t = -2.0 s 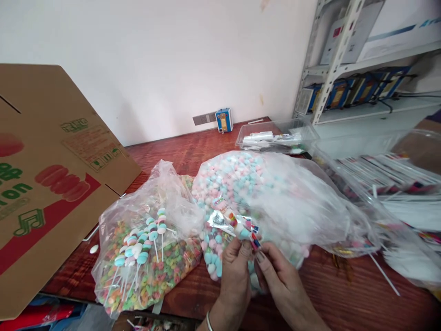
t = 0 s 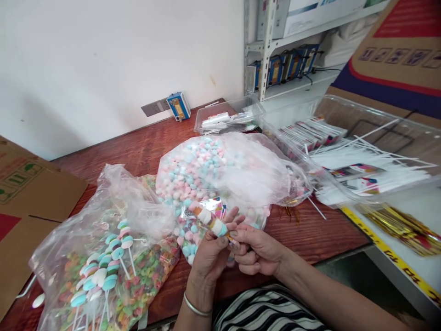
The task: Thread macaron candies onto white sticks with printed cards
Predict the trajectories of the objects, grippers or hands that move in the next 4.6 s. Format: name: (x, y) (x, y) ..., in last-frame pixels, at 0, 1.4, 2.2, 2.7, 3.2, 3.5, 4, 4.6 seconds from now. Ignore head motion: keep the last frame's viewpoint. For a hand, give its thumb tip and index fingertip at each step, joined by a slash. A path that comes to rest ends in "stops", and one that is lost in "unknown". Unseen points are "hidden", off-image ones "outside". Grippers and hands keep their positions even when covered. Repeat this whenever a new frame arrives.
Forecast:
macaron candy skewer: (213, 223) (253, 223) (251, 219) (238, 208) (232, 203) stops
clear printed candy wrapper: (209, 221) (255, 223) (253, 218) (240, 206) (232, 200) stops
gold twist tie: hidden (307, 212) (263, 220) (232, 225) (229, 224) (232, 225) (231, 225) (231, 229)
left hand: (230, 236)/(234, 227) (234, 228)/(241, 227) (230, 238)/(237, 225) (223, 228)/(228, 222) (229, 225)/(230, 223) (232, 224)/(234, 223) (230, 225)/(236, 228) (229, 228)/(238, 231)
right hand: (232, 232)/(235, 239) (312, 219)/(309, 222) (240, 235)/(239, 241) (228, 235)/(232, 235) (232, 227)/(236, 230) (237, 225)/(238, 231) (236, 226)/(237, 233) (232, 227)/(234, 233)

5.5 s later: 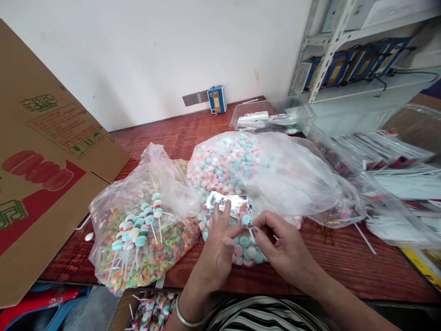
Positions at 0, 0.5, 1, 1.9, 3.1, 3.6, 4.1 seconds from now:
macaron candy skewer: (247, 222) (181, 271) hidden hidden hidden hidden hidden
clear printed candy wrapper: (247, 221) (182, 270) hidden hidden hidden hidden hidden
clear printed candy wrapper: hidden hidden (226, 204) (229, 210) (231, 216) (228, 215) (205, 227)
left hand: (224, 238)/(251, 230) (196, 280)/(199, 265) (190, 309)/(196, 290) (229, 203)/(227, 205) (230, 209)/(230, 215) (229, 208)/(232, 208) (203, 220)/(204, 223)
right hand: (253, 229)/(256, 236) (221, 245)/(221, 251) (243, 200)/(239, 192) (245, 203)/(251, 216) (249, 214)/(238, 215) (245, 221)/(237, 218) (235, 222)/(227, 211)

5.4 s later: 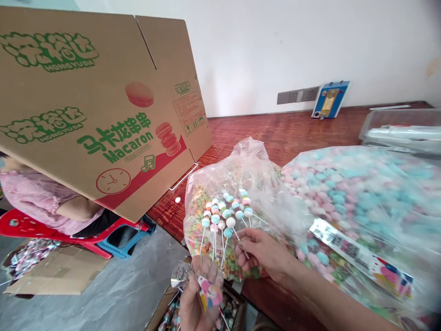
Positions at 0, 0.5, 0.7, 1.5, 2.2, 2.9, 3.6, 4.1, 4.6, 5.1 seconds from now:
clear printed candy wrapper: (198, 284) (238, 246) (262, 246) (323, 249) (345, 250) (366, 252) (343, 246) (353, 247) (356, 250) (358, 248)
macaron candy skewer: (228, 217) (309, 258) (335, 271) (380, 303) (381, 298) (405, 296) (392, 296) (400, 296) (399, 298) (406, 298)
left hand: (193, 272)/(196, 278) (236, 241)/(232, 242) (260, 240)/(254, 241) (329, 240)/(321, 237) (360, 238)/(352, 244) (372, 245)/(392, 262) (351, 237)/(360, 242) (352, 241)/(385, 258) (365, 248)/(390, 266) (368, 248)/(399, 268)
right hand: (240, 245)/(236, 242) (378, 309)/(349, 296) outside/(388, 317) outside outside outside outside outside outside outside

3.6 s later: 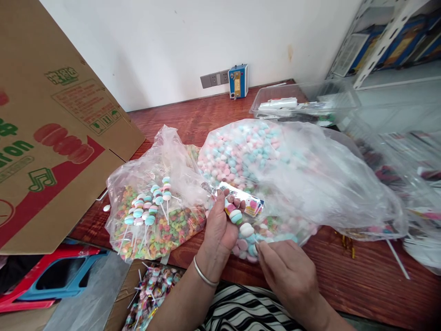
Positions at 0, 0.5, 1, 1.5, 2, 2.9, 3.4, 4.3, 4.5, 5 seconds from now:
clear printed candy wrapper: (218, 197) (219, 196) (222, 197) (221, 195) (221, 192) (229, 192) (230, 191) (236, 192) (233, 200) (231, 199)
macaron candy skewer: (237, 217) (239, 215) (241, 217) (242, 215) (244, 212) (245, 209) (244, 209) (246, 206) (242, 210) (241, 212)
left hand: (222, 189)/(227, 190) (221, 192)/(233, 196) (228, 194)/(237, 199) (228, 193)/(238, 199) (234, 202)/(233, 194) (229, 180)/(236, 185) (233, 183)/(238, 184) (245, 196)/(259, 201) (233, 186)/(235, 185) (235, 190)/(243, 193)
right hand: (261, 250)/(256, 248) (260, 232)/(258, 252) (258, 241)/(259, 253) (262, 242)/(258, 245) (266, 229)/(262, 243) (265, 239)/(260, 233) (261, 230)/(256, 243) (263, 230)/(262, 241) (264, 234)/(260, 238) (260, 229)/(257, 242)

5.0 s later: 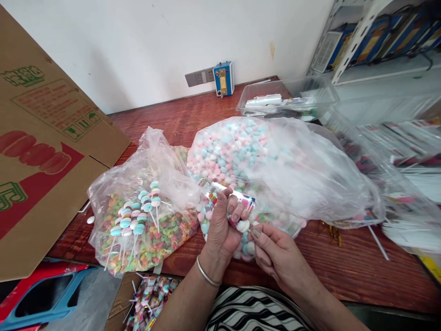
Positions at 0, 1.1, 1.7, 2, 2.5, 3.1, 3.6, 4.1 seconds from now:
clear printed candy wrapper: (220, 200) (228, 197) (232, 192) (237, 190) (236, 193) (232, 193) (231, 193) (232, 187)
macaron candy skewer: (232, 213) (233, 205) (237, 197) (240, 194) (238, 196) (236, 196) (234, 197) (235, 193)
left hand: (224, 192)/(233, 193) (228, 186)/(233, 184) (253, 206)/(265, 204) (247, 206)/(247, 206) (251, 212)/(251, 208) (250, 212)/(248, 206) (248, 211)/(252, 206) (247, 212)/(252, 212)
right hand: (251, 228)/(250, 242) (247, 229)/(244, 237) (254, 218)/(244, 218) (257, 219)/(251, 228) (255, 218)/(253, 231) (255, 213)/(253, 216) (253, 219)/(248, 223) (249, 229)/(242, 223)

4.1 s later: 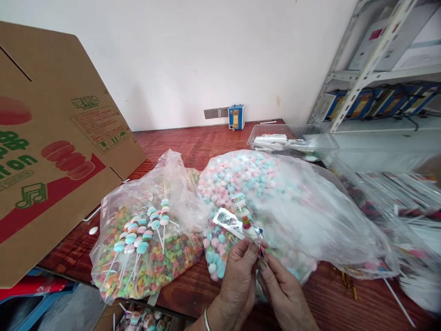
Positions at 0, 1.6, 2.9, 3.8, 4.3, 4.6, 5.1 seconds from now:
clear printed candy wrapper: (244, 216) (258, 229) (272, 236) (260, 230) (260, 239) (285, 244) (287, 242)
macaron candy skewer: (247, 222) (258, 232) (271, 237) (260, 232) (259, 240) (283, 245) (284, 243)
gold twist tie: hidden hidden hidden (313, 280) (307, 262) (265, 248) (267, 256)
left hand: (258, 244)/(263, 245) (264, 254)/(259, 251) (264, 251)/(261, 252) (253, 246)/(252, 252) (252, 248)/(254, 251) (254, 250)/(261, 250) (261, 252)/(265, 250)
right hand: (260, 264)/(251, 255) (363, 298)/(357, 301) (316, 278)/(314, 279) (320, 284)/(308, 281) (325, 288)/(320, 293) (270, 266)/(270, 271) (270, 259)/(267, 261)

